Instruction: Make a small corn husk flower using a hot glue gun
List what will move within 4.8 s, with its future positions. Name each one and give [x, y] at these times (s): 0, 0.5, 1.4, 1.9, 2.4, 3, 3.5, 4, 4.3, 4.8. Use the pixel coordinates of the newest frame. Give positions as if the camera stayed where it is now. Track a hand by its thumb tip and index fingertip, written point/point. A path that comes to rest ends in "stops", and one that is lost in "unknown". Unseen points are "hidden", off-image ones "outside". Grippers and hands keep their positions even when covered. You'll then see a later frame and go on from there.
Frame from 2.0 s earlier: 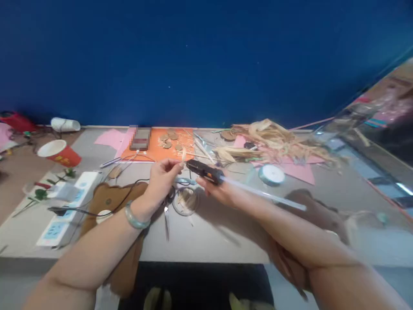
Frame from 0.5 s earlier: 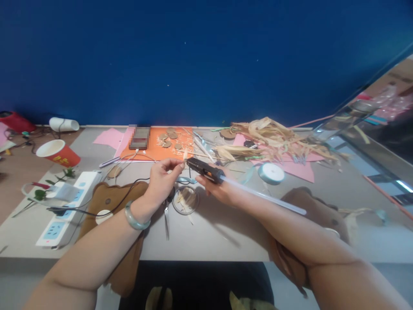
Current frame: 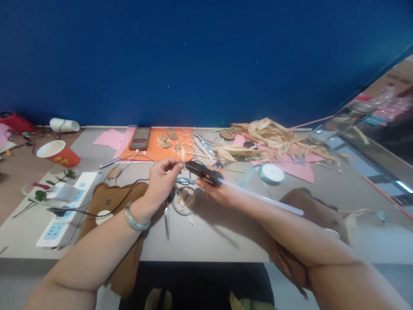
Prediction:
black hot glue gun: [205, 172] [206, 169] [223, 149] [217, 148] stops
small corn husk petal: hidden hidden hidden hidden hidden hidden hidden [198, 177] [192, 177] [191, 172]
right hand: [195, 179]/[202, 183] [197, 177]/[203, 180] [215, 157]/[224, 155] [218, 157]/[221, 145] [206, 172]/[208, 170] [202, 183]/[203, 184] [203, 182]/[204, 184] [200, 176]/[205, 173] [196, 179]/[199, 178] [192, 173]/[195, 176]

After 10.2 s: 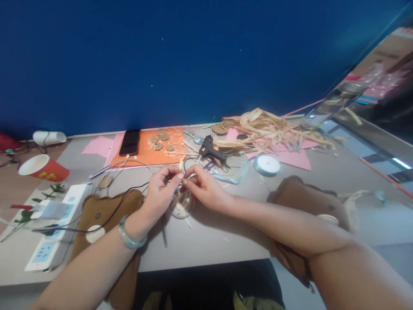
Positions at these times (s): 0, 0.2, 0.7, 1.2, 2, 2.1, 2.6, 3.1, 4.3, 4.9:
right hand: [182, 181]/[186, 180] [184, 184]/[184, 174] [189, 177]/[184, 169] [190, 178]/[184, 168] [190, 180]/[183, 169] [190, 179]/[183, 168] stops

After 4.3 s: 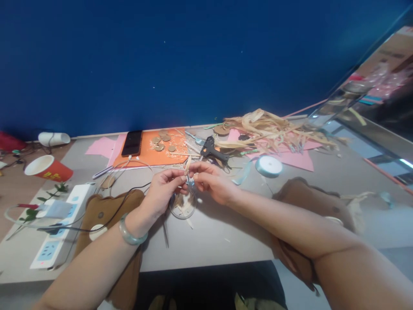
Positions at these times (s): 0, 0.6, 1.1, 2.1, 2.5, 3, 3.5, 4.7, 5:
corn husk flower on a thin stem: [187, 166] [187, 166] [186, 166] [161, 151] [166, 152] [170, 155] [172, 155] stops
left hand: [188, 177]/[188, 175] [188, 176]/[188, 175] [188, 176]/[187, 174] [168, 161]/[164, 159] [171, 163]/[167, 161] [174, 165]/[170, 163] [176, 166]/[173, 163] stops
right hand: [193, 177]/[187, 170] [193, 177]/[186, 170] [192, 175]/[186, 169] [199, 185]/[196, 165] [191, 202]/[193, 208] [182, 196]/[182, 195] [181, 197]/[181, 198] [186, 194]/[184, 194] [186, 192]/[186, 189]

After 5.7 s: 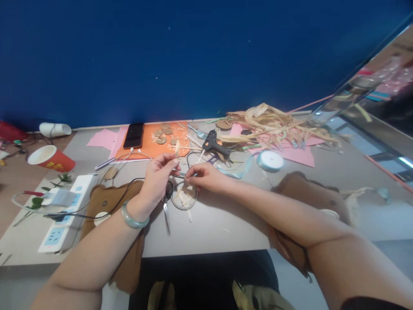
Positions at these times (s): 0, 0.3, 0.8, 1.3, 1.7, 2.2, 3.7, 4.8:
corn husk flower on a thin stem: [177, 150] [182, 153] [187, 156] [190, 158] stops
small corn husk petal: [186, 183] [192, 168] [194, 163] [194, 159] stops
left hand: [180, 160]/[177, 157] [185, 163]/[182, 161] [188, 166]/[186, 166] [190, 168]/[189, 168] [190, 168]/[189, 166] [190, 167]/[186, 163] [190, 169]/[189, 165] [192, 169]/[189, 168]
right hand: [185, 180]/[186, 181] [191, 166]/[194, 166] [197, 165]/[198, 163] [194, 157]/[198, 158] [192, 162]/[196, 165] stops

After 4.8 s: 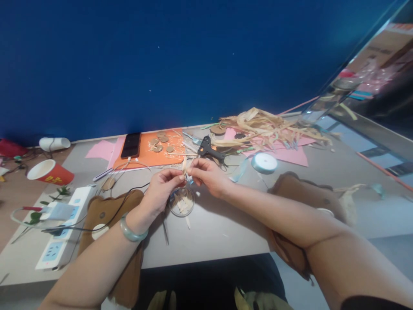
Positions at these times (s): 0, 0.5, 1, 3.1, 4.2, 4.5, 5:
black hot glue gun: [207, 148] [207, 148] [207, 148] [217, 122] [191, 160] stops
corn husk flower on a thin stem: [185, 165] [184, 165] [184, 164] [169, 157] stops
left hand: [187, 176]/[184, 175] [187, 176]/[183, 174] [187, 175]/[183, 175] [172, 165]/[170, 165] stops
right hand: [186, 169]/[192, 172] [186, 168]/[190, 171] [192, 159]/[194, 168] [212, 134]/[213, 131] [192, 170]/[196, 173] stops

